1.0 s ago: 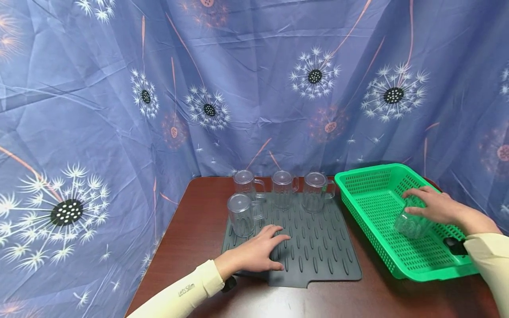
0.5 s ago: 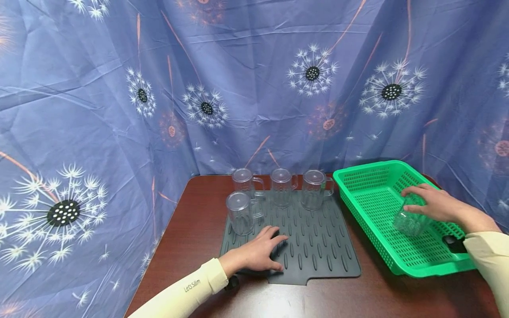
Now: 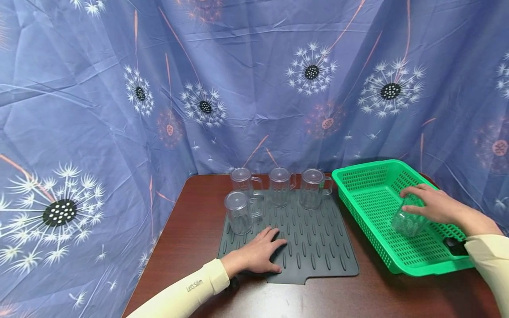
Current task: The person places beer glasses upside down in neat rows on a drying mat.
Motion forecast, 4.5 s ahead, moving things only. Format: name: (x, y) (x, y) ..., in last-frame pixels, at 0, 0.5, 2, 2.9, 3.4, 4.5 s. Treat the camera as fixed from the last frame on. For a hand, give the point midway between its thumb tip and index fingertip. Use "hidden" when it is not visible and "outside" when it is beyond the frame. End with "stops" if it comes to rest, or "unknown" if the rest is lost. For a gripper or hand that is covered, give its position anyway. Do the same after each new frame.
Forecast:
clear beer glass with handle: (411, 216) (410, 218) (383, 198) (354, 200) (341, 207) (318, 224)
right hand: (406, 204) (406, 206) (393, 186) (372, 189) (360, 194) (338, 210)

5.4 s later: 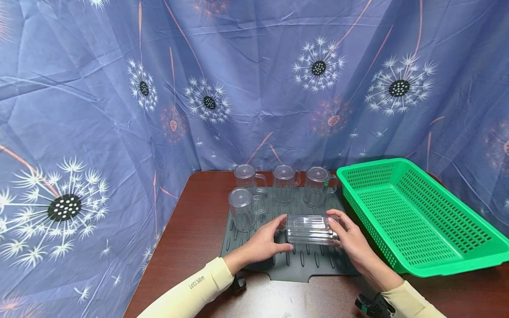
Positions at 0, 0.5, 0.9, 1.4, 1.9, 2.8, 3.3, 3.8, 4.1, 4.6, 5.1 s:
clear beer glass with handle: (312, 230) (307, 229) (304, 227) (301, 220) (295, 217) (287, 212) stops
left hand: (295, 230) (296, 225) (296, 221) (295, 212) (294, 206) (292, 203) (295, 204) (300, 204) (301, 203) stops

